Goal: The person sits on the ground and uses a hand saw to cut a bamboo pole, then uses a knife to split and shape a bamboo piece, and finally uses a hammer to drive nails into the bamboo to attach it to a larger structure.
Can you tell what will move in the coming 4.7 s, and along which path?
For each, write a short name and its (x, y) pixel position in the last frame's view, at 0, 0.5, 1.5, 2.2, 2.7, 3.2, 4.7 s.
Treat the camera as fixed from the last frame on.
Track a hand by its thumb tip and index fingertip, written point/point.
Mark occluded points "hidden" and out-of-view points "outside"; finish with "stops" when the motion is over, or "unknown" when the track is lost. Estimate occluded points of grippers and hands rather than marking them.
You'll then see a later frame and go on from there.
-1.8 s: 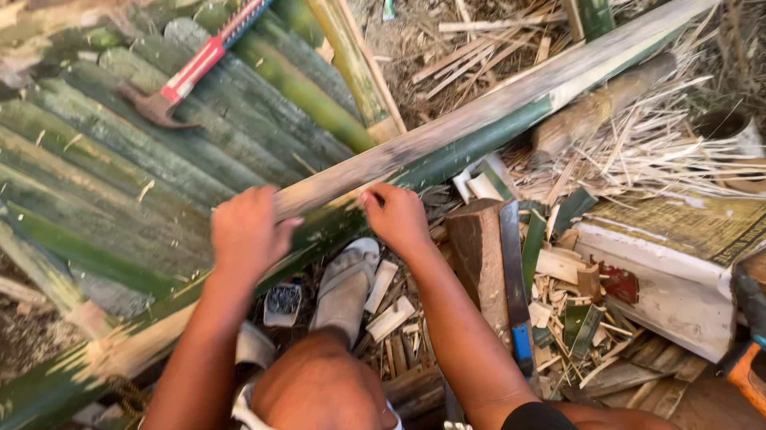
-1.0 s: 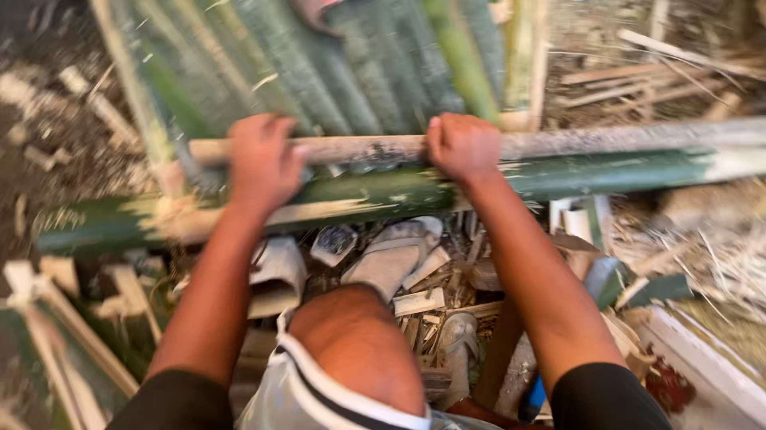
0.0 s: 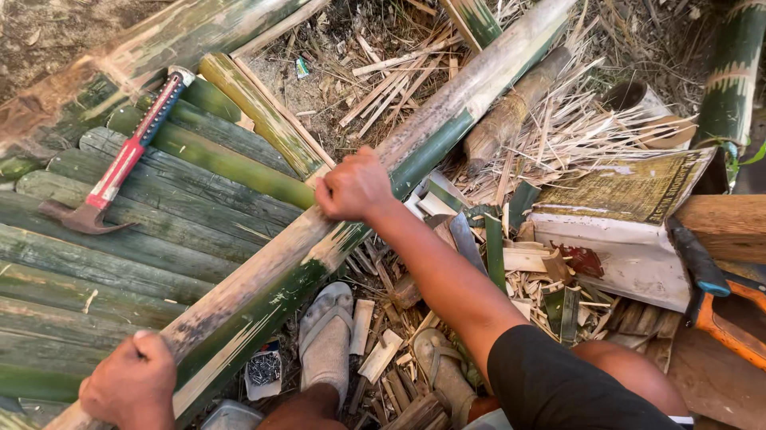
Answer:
split bamboo slat (working piece): (233, 293) (194, 335) (236, 285) (239, 289) (221, 282) (261, 254) (392, 222)
long split bamboo slat (remaining length): (461, 96) (458, 104) (390, 166) (374, 190) (455, 113) (429, 114) (487, 155)
hand saw with orange and black handle: (730, 320) (730, 320) (730, 320) (730, 320) (730, 320) (730, 320) (689, 332)
left hand: (141, 342)/(145, 361) (123, 352)/(131, 366) (206, 315)/(171, 311) (198, 331)/(167, 333) (221, 285)/(188, 287) (272, 257)/(246, 249) (465, 123)/(442, 137)
right hand: (323, 185)/(343, 200) (265, 230)/(290, 244) (355, 167)/(359, 168) (368, 175)/(370, 175) (427, 184)/(427, 179) (700, 305)/(726, 301) outside

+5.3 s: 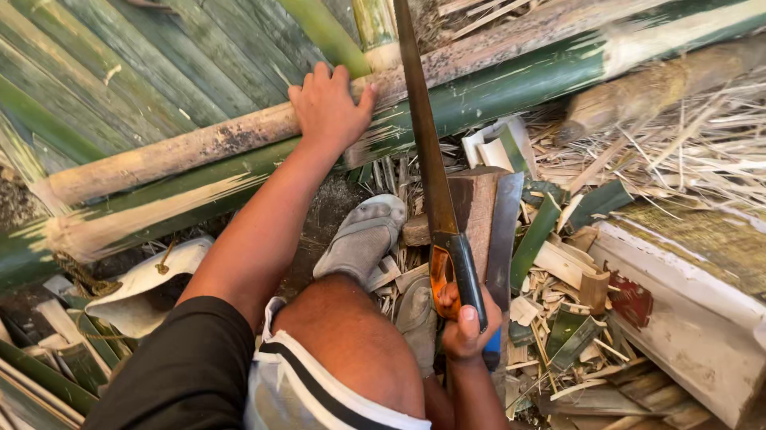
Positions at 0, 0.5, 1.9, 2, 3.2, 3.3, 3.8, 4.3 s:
split bamboo slat (working piece): (215, 141) (213, 145) (190, 140) (169, 123) (207, 196) (202, 200) stops
long split bamboo slat (remaining length): (527, 36) (520, 38) (504, 40) (532, 6) (489, 88) (479, 86) (479, 86) (466, 98)
hand saw with orange and black handle: (431, 167) (411, 161) (401, 119) (386, 64) (389, 198) (390, 216) (391, 221) (400, 243)
left hand: (372, 93)/(347, 89) (372, 93)/(342, 96) (372, 79)/(338, 82) (371, 103)/(333, 81) (354, 176)/(340, 141) (353, 174)/(337, 141) (355, 168)/(338, 140) (356, 168)/(341, 141)
right hand: (472, 315)/(454, 298) (452, 291)/(441, 284) (416, 240)/(423, 235) (416, 153)/(406, 158) (450, 351)/(441, 345) (457, 374)/(446, 367) (445, 357)/(438, 336) (460, 380)/(449, 351)

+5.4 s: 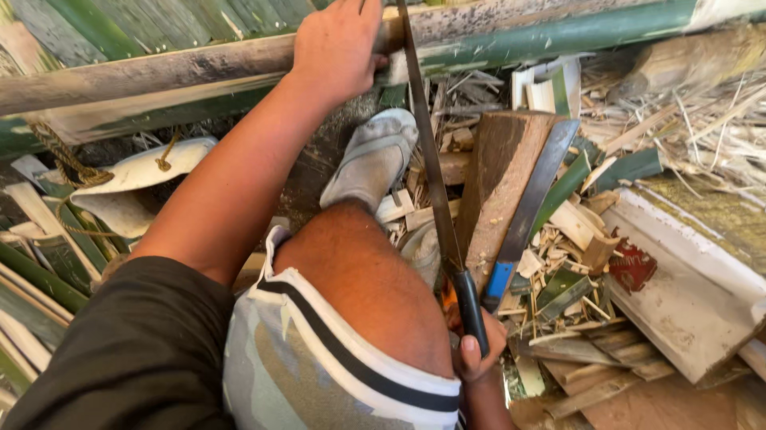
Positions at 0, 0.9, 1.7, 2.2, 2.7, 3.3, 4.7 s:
split bamboo slat (working piece): (191, 68) (187, 75) (204, 83) (175, 54) (158, 46) outside (425, 100)
long split bamboo slat (remaining length): (527, 14) (520, 15) outside stops
hand saw with orange and black handle: (433, 173) (428, 161) (437, 151) (562, 242) (606, 166) (576, 174) (576, 174)
machete with blue handle: (529, 213) (529, 213) (529, 213) (529, 213) (529, 213) (509, 208) (557, 247)
left hand: (383, 70)/(369, 30) (381, 63)/(366, 29) (387, 52)/(373, 1) (375, 46)/(369, 15) (408, 33)/outside (392, 31)/outside (497, 201)/(502, 173)
right hand: (470, 346)/(459, 327) (455, 289)/(448, 274) (483, 315)/(466, 291) (563, 310)/(550, 302) (536, 266)/(555, 262) (469, 258)/(500, 257) (477, 278)/(477, 272)

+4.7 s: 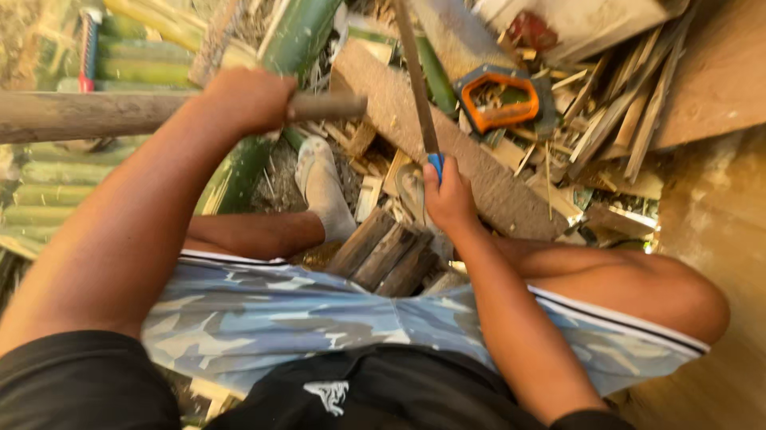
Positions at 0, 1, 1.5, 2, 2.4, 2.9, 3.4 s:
split bamboo slat (working piece): (132, 113) (221, 62) (213, 49) (200, 60) (193, 61) stops
machete with blue handle: (419, 96) (377, 94) (366, 87) (367, 105) (415, 80) (404, 86) (411, 92)
left hand: (294, 117)/(285, 103) (284, 97)/(273, 88) (278, 96)/(268, 83) (290, 97)/(279, 84) (286, 98)/(275, 77) (294, 93)/(276, 76) (290, 89)/(280, 76)
right hand: (423, 180)/(431, 178) (398, 169)/(407, 161) (386, 163)/(394, 170) (390, 170)/(404, 166) (403, 164)/(405, 158) (399, 171)/(403, 172) (410, 169)/(415, 168)

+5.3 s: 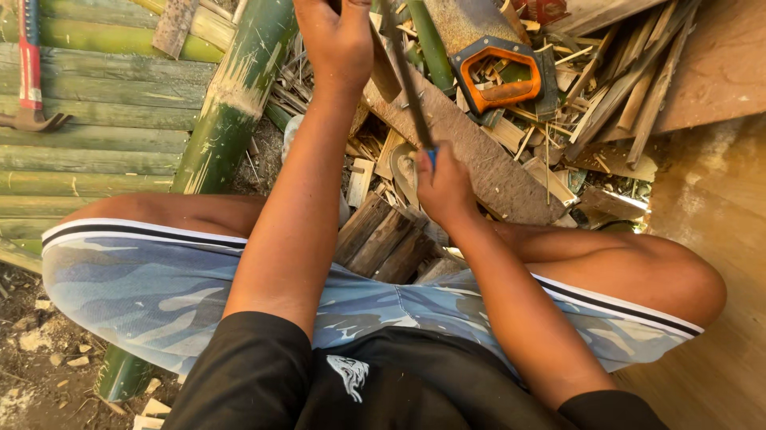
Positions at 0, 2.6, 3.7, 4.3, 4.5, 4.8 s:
split bamboo slat (working piece): (365, 42) (324, 35) (293, 22) (262, 129) (267, 136) (270, 124)
machete with blue handle: (409, 90) (404, 115) (415, 79) (405, 103) (406, 106) (463, 94)
left hand: outside outside outside (251, 114)/(270, 131) (287, 112)/(270, 115) (331, 99)/(305, 85)
right hand: (424, 158)/(434, 151) (417, 162)/(428, 164) (417, 162)/(427, 158) (417, 167)/(425, 179) (418, 171)/(424, 182) (447, 156)/(451, 173)

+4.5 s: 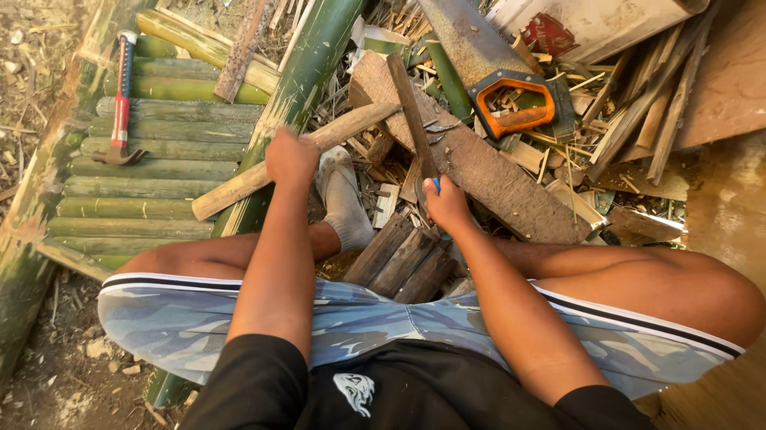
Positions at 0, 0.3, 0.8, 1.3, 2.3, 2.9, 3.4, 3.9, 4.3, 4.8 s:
split bamboo slat (working piece): (293, 155) (296, 141) (358, 114) (355, 129) (312, 134) (366, 141) (366, 141) (328, 113) (352, 165) (365, 182)
machete with blue handle: (413, 125) (462, 112) (381, 49) (495, 48) (438, 100) (431, 125) (439, 127) (454, 84) (441, 76) (464, 75)
left hand: (310, 135)/(296, 139) (348, 120)/(327, 110) (394, 105)/(376, 112) (391, 128)/(377, 131) (253, 137)/(271, 132) (414, 58)/(416, 55) (401, 175)/(400, 160) (353, 99)/(329, 73) (374, 132)/(372, 153) (385, 169)/(372, 185)
right hand: (426, 181)/(432, 192) (451, 166)/(456, 181) (432, 130)/(440, 134) (472, 110)/(476, 124) (444, 155)/(449, 167) (438, 166)/(447, 172) (442, 166)/(449, 172) (445, 144)/(457, 128) (434, 146)/(444, 129) (419, 160)/(424, 149)

